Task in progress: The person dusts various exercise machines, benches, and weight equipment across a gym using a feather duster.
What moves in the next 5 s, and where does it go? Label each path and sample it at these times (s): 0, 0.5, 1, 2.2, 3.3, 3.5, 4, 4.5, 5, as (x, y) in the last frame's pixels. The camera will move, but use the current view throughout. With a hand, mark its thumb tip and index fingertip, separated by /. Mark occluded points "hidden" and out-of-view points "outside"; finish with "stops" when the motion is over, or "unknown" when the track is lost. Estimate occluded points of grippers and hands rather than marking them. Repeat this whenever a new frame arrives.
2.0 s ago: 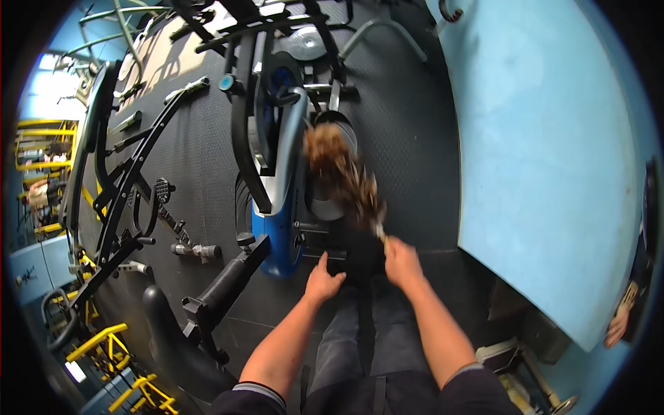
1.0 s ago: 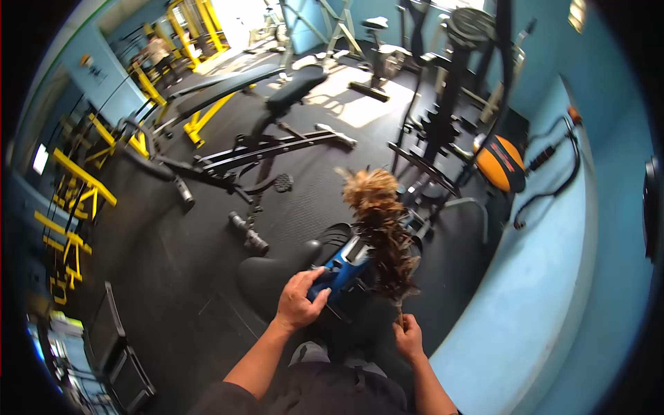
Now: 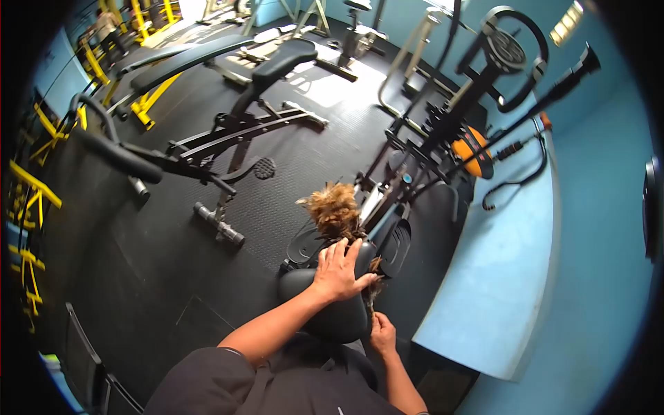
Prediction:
brown feather duster: (348, 230) (359, 265) (373, 262) (368, 311) (254, 338) (253, 327) (178, 201) (175, 150) (189, 141)
left hand: (370, 277)/(357, 240) (373, 269)/(372, 236) (371, 271)/(369, 237) (372, 270)/(364, 238) outside/(234, 410) (242, 404)/(225, 396) (171, 346)/(163, 339) (125, 241)/(122, 232) (105, 152)/(103, 143)
right hand: (375, 318)/(374, 315) (380, 309)/(377, 308) (402, 294)/(400, 296) (409, 312)/(413, 312) (299, 374)/(303, 372) (284, 363)/(288, 363) (202, 272)/(204, 260) (188, 200)/(194, 196) (208, 173)/(212, 170)

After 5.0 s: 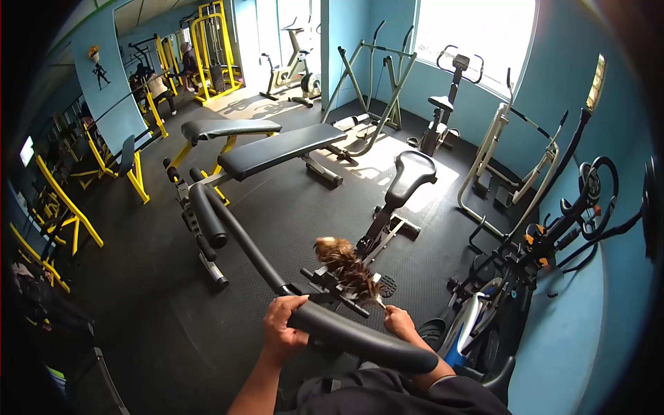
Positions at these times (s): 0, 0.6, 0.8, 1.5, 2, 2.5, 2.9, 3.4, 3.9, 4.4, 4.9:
brown feather duster: (353, 273) (333, 273) (357, 258) (346, 283) (339, 350) (352, 338) (342, 360) (383, 352) (323, 343) (372, 396) (311, 371)
left hand: (311, 312)/(305, 300) (340, 281)/(328, 267) (337, 278)/(324, 265) (330, 290)/(323, 276) (323, 293)/(321, 280) (321, 288)/(320, 285) (316, 364)/(303, 343) outside/(339, 402) (235, 406)/(227, 381) (205, 394)/(203, 373) (188, 371)/(186, 353)
right hand: (385, 312)/(383, 307) (391, 296)/(387, 295) (395, 295)/(393, 293) (401, 351)/(400, 346) (387, 387)/(388, 386) (385, 386)/(386, 384) (377, 405)/(377, 401) outside outside outside outside

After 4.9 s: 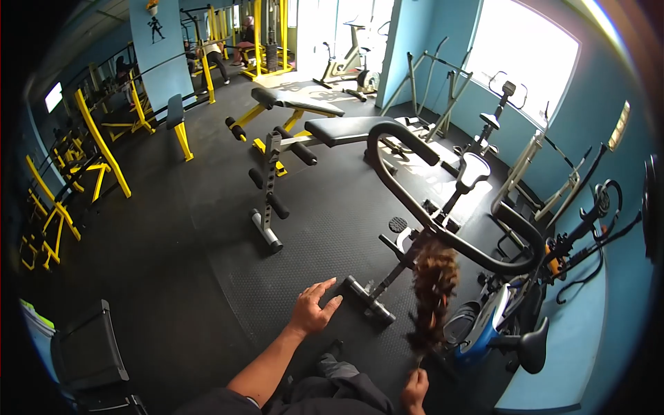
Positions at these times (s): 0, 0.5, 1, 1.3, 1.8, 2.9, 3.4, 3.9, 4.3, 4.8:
brown feather duster: (432, 303) (437, 234) (421, 220) (389, 190) (431, 181) (405, 250) (400, 249) (382, 225) (396, 223) (391, 195)
left hand: (340, 301)/(334, 282) (338, 242)/(331, 226) (337, 209)/(334, 194) (319, 176)/(319, 160) (328, 163)/(332, 149) (321, 213)/(325, 210) (328, 245)/(328, 245) (313, 235)/(312, 236) (304, 204)/(304, 204) (335, 158)/(336, 160)
right hand: (414, 373)/(409, 375) (388, 290)/(383, 292) (375, 280)/(371, 282) (346, 241)/(342, 244) (350, 238)/(345, 238) (392, 305)/(394, 307) (411, 291)/(414, 292) (385, 257)/(385, 262) (376, 245)/(374, 250) (372, 204)/(368, 201)

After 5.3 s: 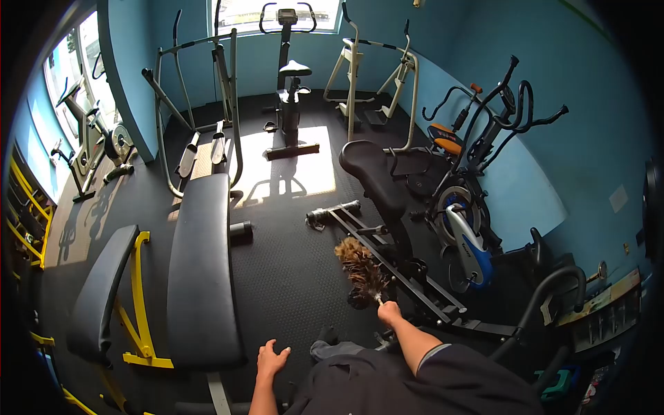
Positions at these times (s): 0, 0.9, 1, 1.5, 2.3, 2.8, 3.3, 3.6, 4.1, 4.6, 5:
brown feather duster: (364, 274) (397, 235) (399, 239) (397, 219) (360, 153) (317, 193) (346, 225) (333, 242) (318, 219) (352, 237) (361, 243)
left hand: (289, 351)/(273, 342) (359, 177)/(365, 168) (371, 171)/(379, 162) (362, 189)/(387, 177) (377, 142)/(381, 143) (365, 134)/(371, 134) (376, 212)/(385, 221) (378, 214)/(386, 223) (379, 214)/(384, 221) (378, 215)/(382, 222) (378, 213)/(381, 217)
right hand: (382, 306)/(381, 309) (407, 272)/(404, 276) (408, 280)/(406, 284) (357, 234)/(348, 239) (329, 172)/(326, 175) (288, 206)/(284, 211) (316, 229)/(315, 230) (297, 229)/(294, 229) (293, 213)/(289, 213) (335, 200)/(335, 196) (341, 203)/(341, 200)

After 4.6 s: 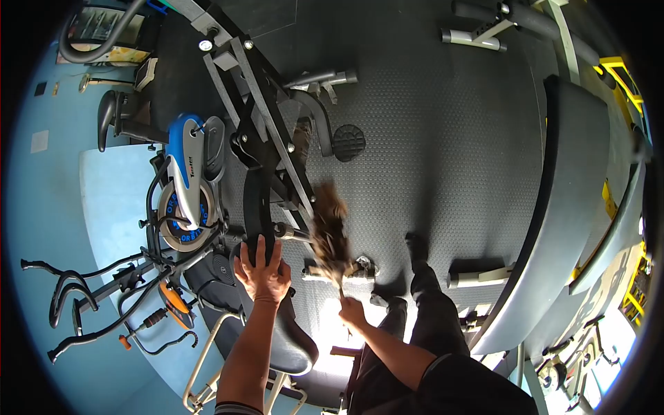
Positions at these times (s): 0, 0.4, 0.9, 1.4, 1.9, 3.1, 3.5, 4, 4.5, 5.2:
brown feather duster: (331, 239) (322, 226) (340, 303) (370, 310) (390, 316) (455, 294) (558, 234) (610, 101) (602, 91) (613, 70)
right hand: (340, 301)/(339, 306) (334, 298)/(332, 300) (345, 347)/(344, 347) (385, 324)/(386, 323) (394, 356)/(395, 355) (481, 345)/(486, 334) (557, 299)/(556, 288) (601, 181)/(598, 174) (585, 144)/(583, 138) (600, 88)/(590, 92)

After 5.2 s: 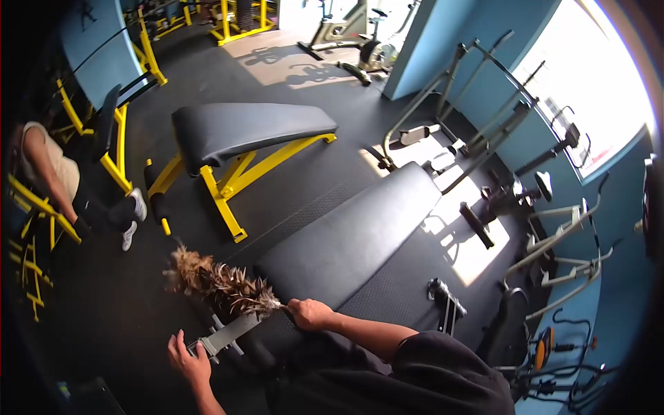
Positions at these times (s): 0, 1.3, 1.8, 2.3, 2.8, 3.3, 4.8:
brown feather duster: (228, 286) (291, 357) (265, 390) (242, 368) (258, 344) (246, 348) (202, 386)
left hand: (198, 348)/(180, 334) (212, 342)/(211, 328) (222, 357)/(222, 336) (221, 360)/(227, 349) (220, 365)/(229, 360) (221, 362)/(226, 356) (199, 382)/(195, 362)
right hand: (289, 311)/(294, 312) (295, 413)/(298, 414) outside (251, 399)/(250, 400) (270, 363)/(270, 364) (261, 379)/(260, 377) outside

